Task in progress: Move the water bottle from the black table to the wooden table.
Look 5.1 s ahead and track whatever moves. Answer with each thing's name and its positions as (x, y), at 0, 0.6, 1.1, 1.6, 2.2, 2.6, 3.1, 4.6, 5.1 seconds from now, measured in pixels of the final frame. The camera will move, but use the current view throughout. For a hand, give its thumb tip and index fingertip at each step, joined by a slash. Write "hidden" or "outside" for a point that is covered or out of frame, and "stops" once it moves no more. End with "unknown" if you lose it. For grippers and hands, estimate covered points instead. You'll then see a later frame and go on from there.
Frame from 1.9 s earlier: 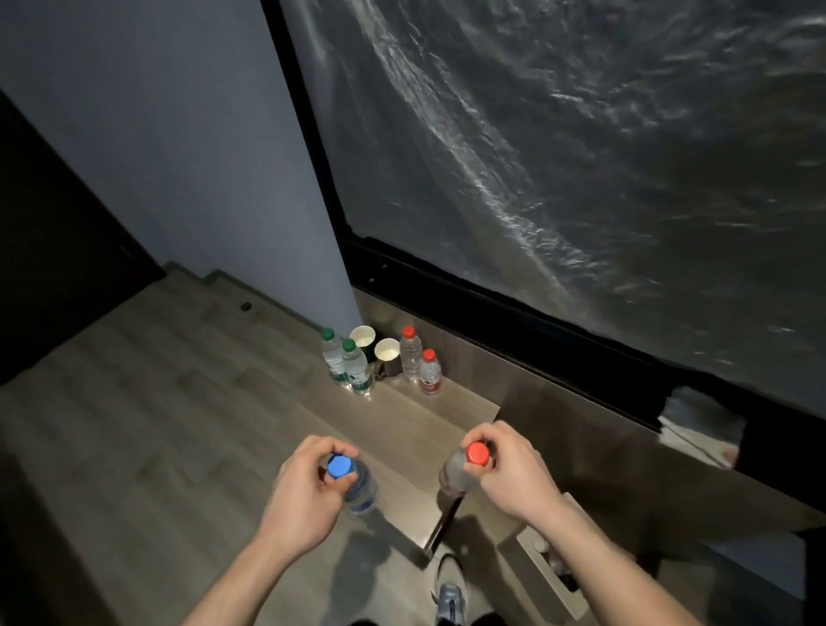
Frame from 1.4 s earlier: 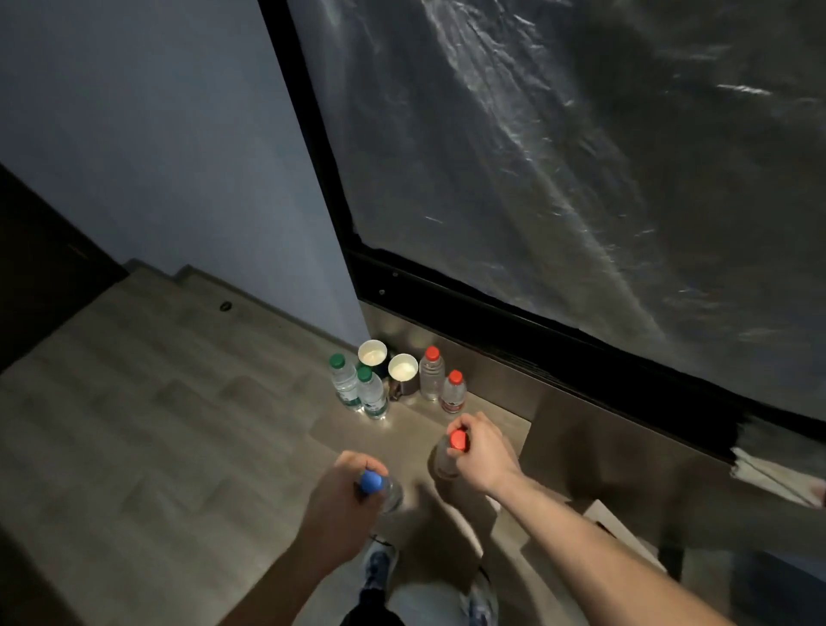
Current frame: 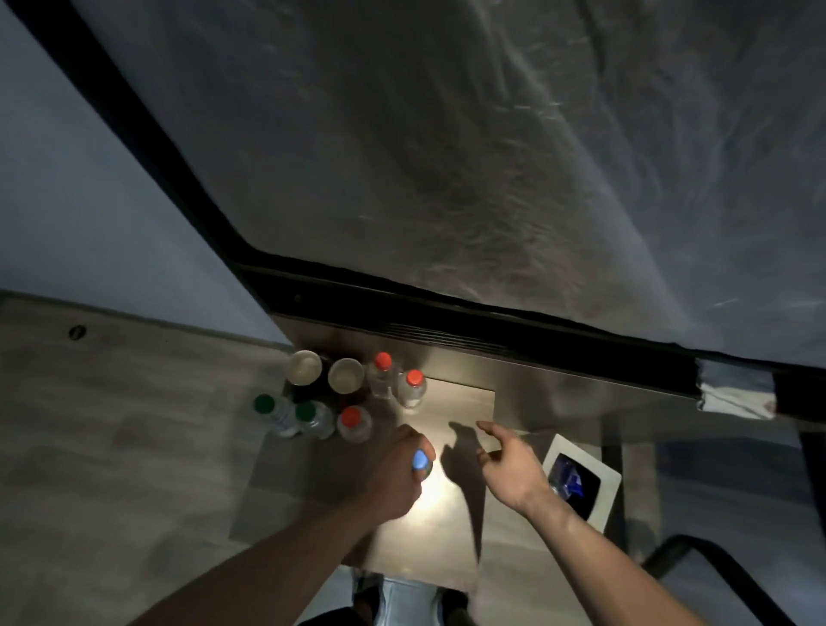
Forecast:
small blue-capped water bottle: (421, 463) (449, 390) stops
left hand: (408, 473)/(424, 466) (455, 406)/(460, 385) (466, 436)/(461, 395) (455, 622)/(469, 541) outside outside outside outside outside
right hand: (478, 454)/(476, 425) (552, 470)/(539, 442) (562, 504)/(557, 474) outside/(604, 589) outside outside outside outside outside

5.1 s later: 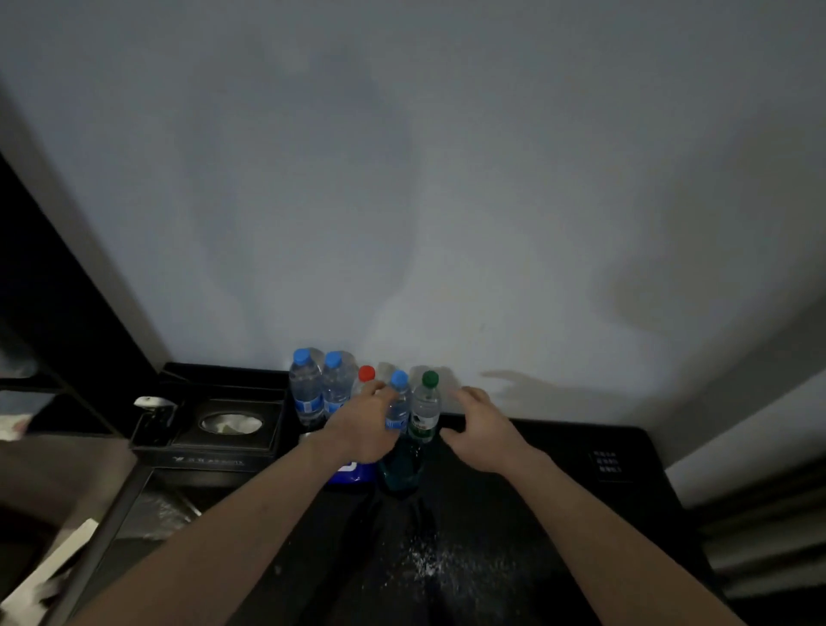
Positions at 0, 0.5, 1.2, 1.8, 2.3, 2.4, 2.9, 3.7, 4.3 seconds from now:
blue-capped water bottle: (398, 401) (405, 393) (453, 406) outside outside outside outside outside hidden
green-capped water bottle: (425, 407) (426, 402) (507, 425) (502, 614) outside outside outside outside outside
left hand: (391, 436)/(395, 401) (411, 391)/(409, 376) (451, 402)/(469, 387) outside/(451, 594) outside outside unknown
right hand: (443, 429)/(450, 392) (430, 402)/(429, 377) (514, 415)/(509, 394) (510, 604)/(501, 575) outside outside outside outside outside

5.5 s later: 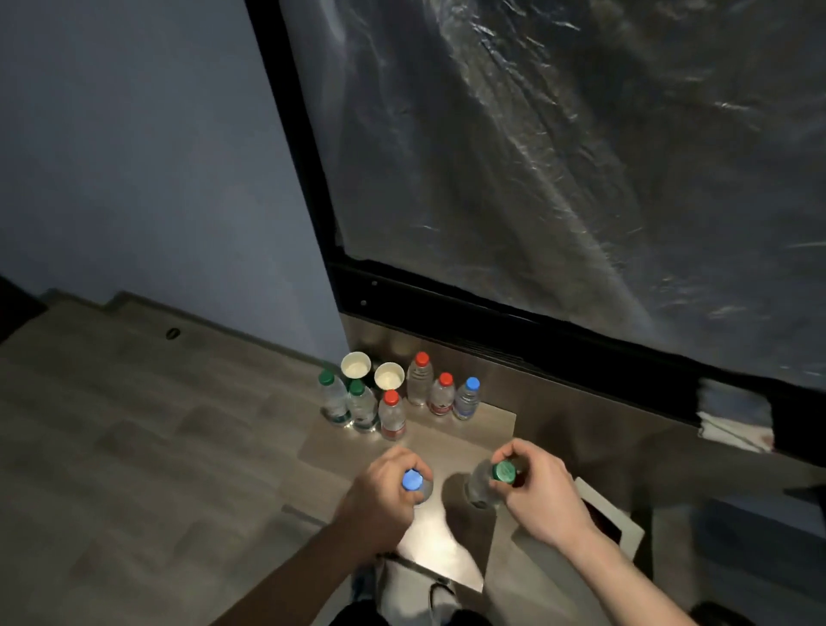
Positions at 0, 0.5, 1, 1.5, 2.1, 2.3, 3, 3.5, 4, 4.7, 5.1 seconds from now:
blue-capped water bottle: (416, 485) (425, 441) (427, 421) (422, 413) stops
green-capped water bottle: (488, 481) (471, 473) (464, 442) (447, 418) stops
left hand: (408, 500)/(423, 487) (415, 445)/(435, 440) (415, 426)/(433, 413) (411, 421)/(422, 396) (389, 431)/(416, 397) (358, 461)/(388, 431) outside/(621, 578) outside outside outside outside
right hand: (496, 487)/(495, 471) (475, 471)/(474, 454) (467, 439)/(463, 423) (448, 416)/(440, 401) (437, 437)/(445, 399) (436, 471)/(452, 431) outside outside outside outside outside

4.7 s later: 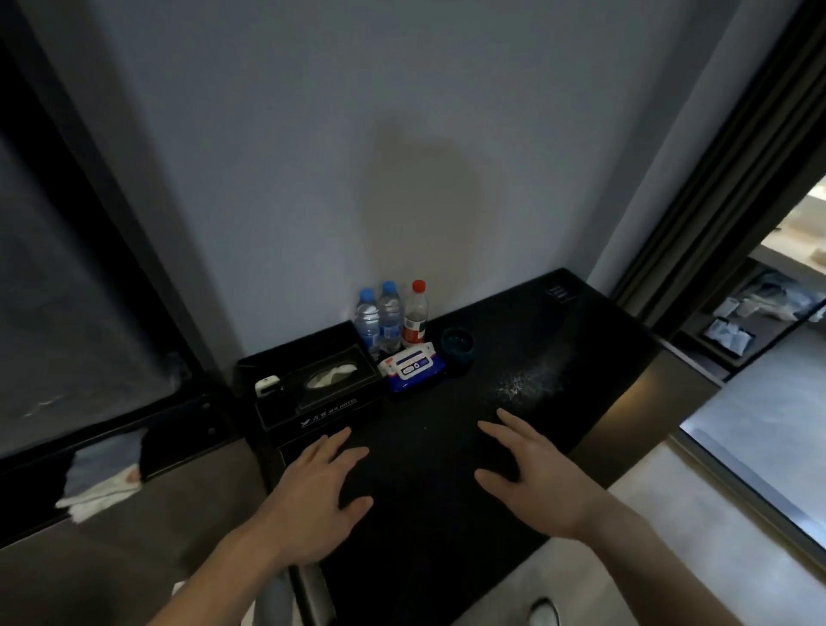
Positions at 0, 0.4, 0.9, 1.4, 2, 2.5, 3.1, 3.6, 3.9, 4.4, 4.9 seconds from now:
blue-capped water bottle: (391, 318) (391, 318) (391, 318) (391, 318) (401, 312) (455, 321) (499, 502) outside outside hidden hidden
red-capped water bottle: (414, 314) (414, 314) (414, 314) (414, 314) (423, 306) (485, 317) (517, 452) outside outside outside outside
left hand: (373, 494)/(369, 438) (424, 421)/(401, 388) (458, 348)/(433, 324) (421, 305)/(402, 282) (405, 302)/(406, 289) (461, 302)/(457, 279) (509, 497)/(503, 461) outside outside unknown
right hand: (475, 470)/(477, 413) (509, 394)/(494, 358) (503, 320)/(484, 293) (442, 295)/(426, 273) (430, 288)/(426, 282) (492, 294)/(484, 278) (530, 442)/(510, 423) outside outside outside outside

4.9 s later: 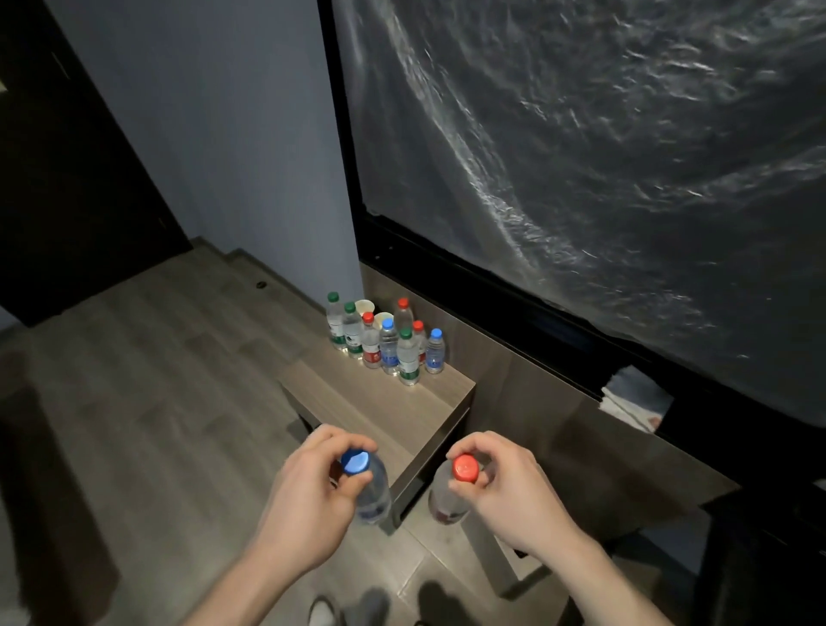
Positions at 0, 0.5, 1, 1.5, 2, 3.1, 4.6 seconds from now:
blue-capped water bottle: (368, 487) (371, 407) (408, 377) (426, 367) stops
red-capped water bottle: (453, 489) (423, 430) (438, 396) (457, 375) stops
left hand: (362, 474)/(376, 456) (357, 392)/(368, 381) (396, 360)/(409, 352) (425, 352)/(432, 345) (430, 340)/(436, 344) (354, 354)/(370, 343) outside
right hand: (450, 485)/(453, 461) (415, 419)/(419, 399) (436, 384)/(434, 371) (460, 360)/(455, 353) (452, 357)/(449, 352) (412, 360)/(428, 345) outside

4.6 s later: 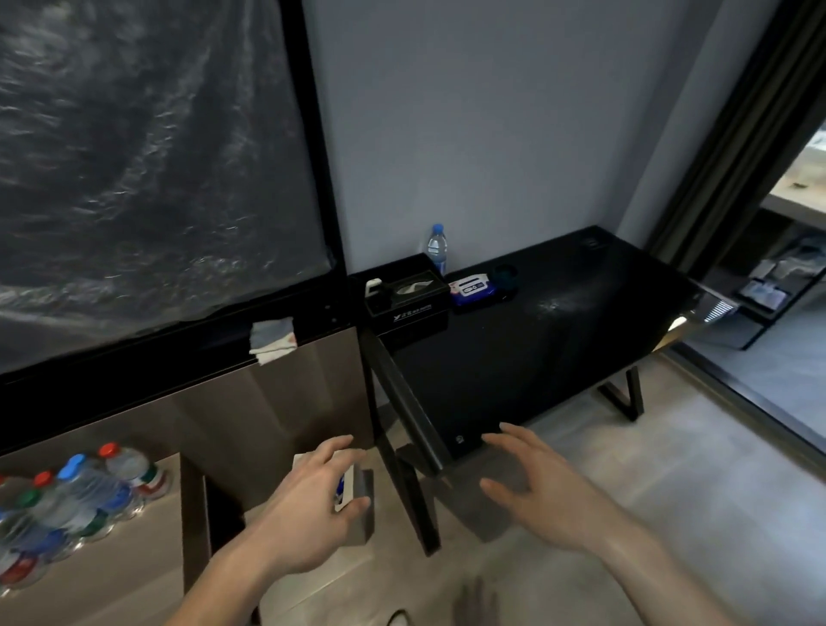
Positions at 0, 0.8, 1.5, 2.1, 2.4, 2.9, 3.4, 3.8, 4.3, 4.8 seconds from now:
blue-capped water bottle: (436, 249) (436, 249) (436, 249) (443, 246) (443, 257) (462, 248) (474, 276) (472, 283) (483, 296) (476, 374)
blue and white wet wipes pack: (471, 289) (471, 289) (471, 289) (471, 289) (471, 289) (471, 289) (471, 289) (468, 288) (516, 281) (492, 330)
left hand: (371, 492)/(369, 443) (475, 326)/(470, 305) (482, 276)/(468, 261) (463, 236)/(448, 222) (455, 237)/(449, 234) (472, 231)/(470, 221) (485, 251)/(481, 241) (483, 259)/(480, 248) (496, 270)/(491, 259) (493, 347)/(489, 331)
right hand: (479, 477)/(481, 426) (547, 318)/(546, 300) (548, 278)/(540, 270) (540, 264)/(530, 259) (535, 265)/(525, 261) (516, 273)/(506, 270) (491, 284)/(496, 289) (486, 283)/(488, 290) (527, 276)/(528, 277) (508, 319)/(508, 319)

